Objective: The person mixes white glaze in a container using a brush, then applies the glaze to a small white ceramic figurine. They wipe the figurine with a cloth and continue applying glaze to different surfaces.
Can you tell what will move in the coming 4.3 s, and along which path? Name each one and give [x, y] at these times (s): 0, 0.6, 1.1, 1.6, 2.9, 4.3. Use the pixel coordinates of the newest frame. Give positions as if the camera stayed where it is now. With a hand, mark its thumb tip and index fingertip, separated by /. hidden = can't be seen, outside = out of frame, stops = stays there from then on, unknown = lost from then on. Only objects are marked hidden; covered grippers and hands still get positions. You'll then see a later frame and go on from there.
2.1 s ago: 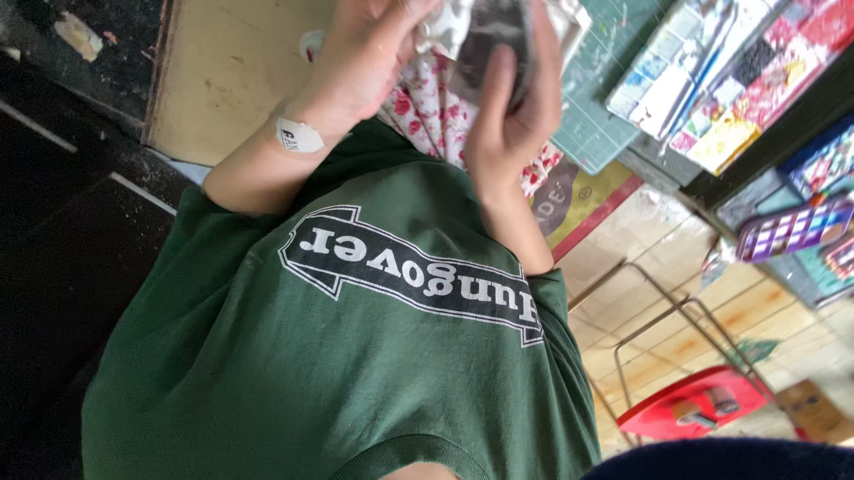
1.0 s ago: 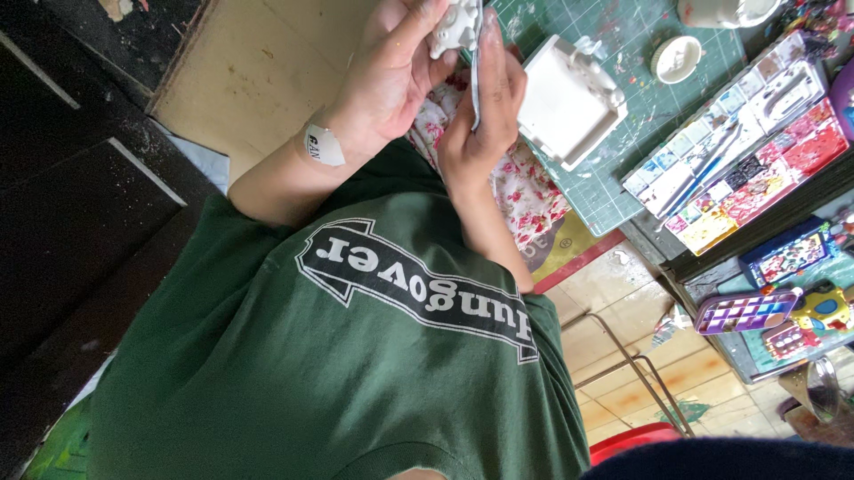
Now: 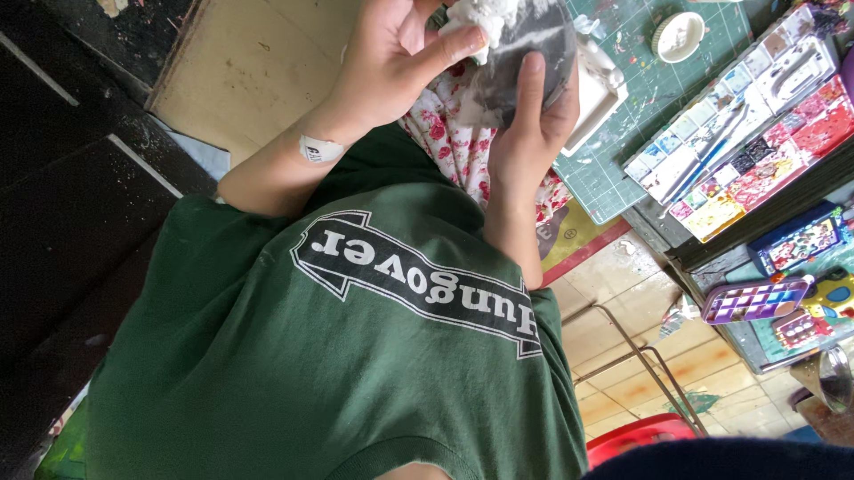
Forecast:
small white ceramic figurine: [483, 16] [498, 28] [494, 80] [428, 25] hidden [500, 60]
folded gray sandpaper: [523, 67] [508, 87] [512, 119] [536, 66] [521, 72] [552, 101]
left hand: [474, 37]/outside [476, 50]/[463, 31] [463, 84]/[496, 57] [415, 8]/[427, 34] unknown
right hand: [531, 62]/[542, 32] [524, 65]/[529, 30] [540, 83]/[533, 55] [554, 62]/[566, 21] [537, 76]/[545, 41] [551, 100]/[553, 83]

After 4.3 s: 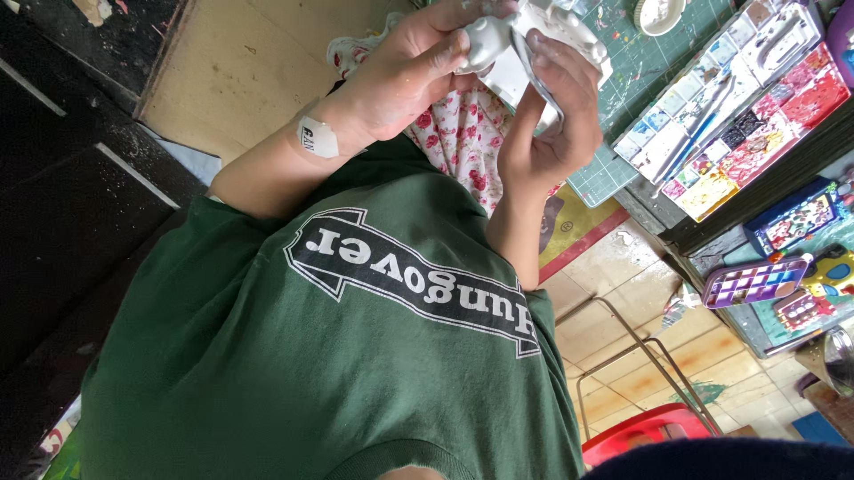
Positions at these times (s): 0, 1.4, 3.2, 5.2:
small white ceramic figurine: [482, 41] [459, 36] [429, 13] [447, 36]
folded gray sandpaper: [536, 80] [544, 80] [580, 79] [550, 87]
left hand: [455, 44]/[497, 23] [465, 78]/[485, 46] [397, 9]/[363, 16] [461, 71]/[459, 17]
right hand: [536, 80]/[536, 61] [539, 70]/[567, 45] [580, 72]/[618, 53] [547, 76]/[581, 43]

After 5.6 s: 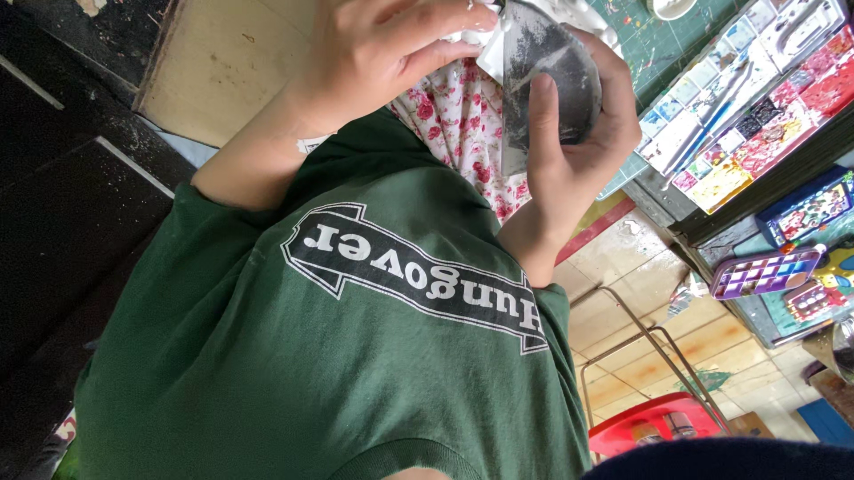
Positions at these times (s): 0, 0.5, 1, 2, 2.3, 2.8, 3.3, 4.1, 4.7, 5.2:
small white ceramic figurine: [467, 24] [479, 31] [444, 9] [444, 11] [443, 20] [427, 17] [436, 15] [464, 27] [453, 20] [452, 20]
folded gray sandpaper: [547, 80] [542, 78] [559, 71] [563, 71] [558, 76] [537, 68] [581, 61] [600, 42] [583, 31] [570, 26]
left hand: [462, 51]/[477, 18] [474, 48]/[483, 19] [442, 35]/[436, 15] [462, 7]/[442, 22] [472, 29]/[449, 28] [473, 11]/[462, 14] [458, 20]/[433, 32] [440, 36]/[439, 38] [460, 39]/[438, 41] unknown
right hand: [546, 78]/[569, 50] [543, 67]/[556, 35] [557, 70]/[583, 34] [562, 63]/[589, 30] [558, 72]/[599, 44] [536, 61]/[577, 41] [574, 56]/[610, 43] [592, 31]/[603, 24] [589, 45]/[584, 26] [587, 44]/[582, 21]

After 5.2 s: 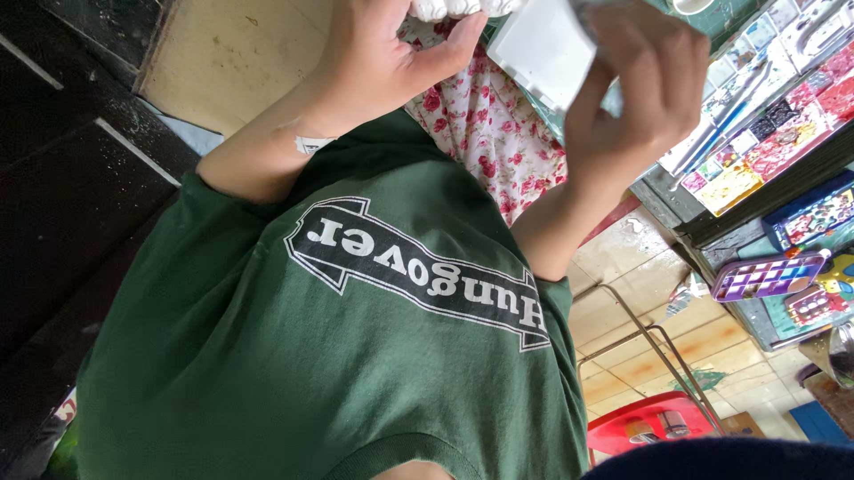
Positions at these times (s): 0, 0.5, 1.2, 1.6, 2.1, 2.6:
small white ceramic figurine: [463, 8] [461, 8] [475, 20] [471, 26] [468, 31] [473, 25]
folded gray sandpaper: [586, 19] [586, 23] [580, 40] [561, 40] [550, 49] [583, 76]
right hand: [602, 38]/[599, 14] [602, 33]/[600, 14] [566, 31]/[581, 28] [582, 40]/[585, 41] [558, 48]/[569, 51] [587, 54]/[605, 51]

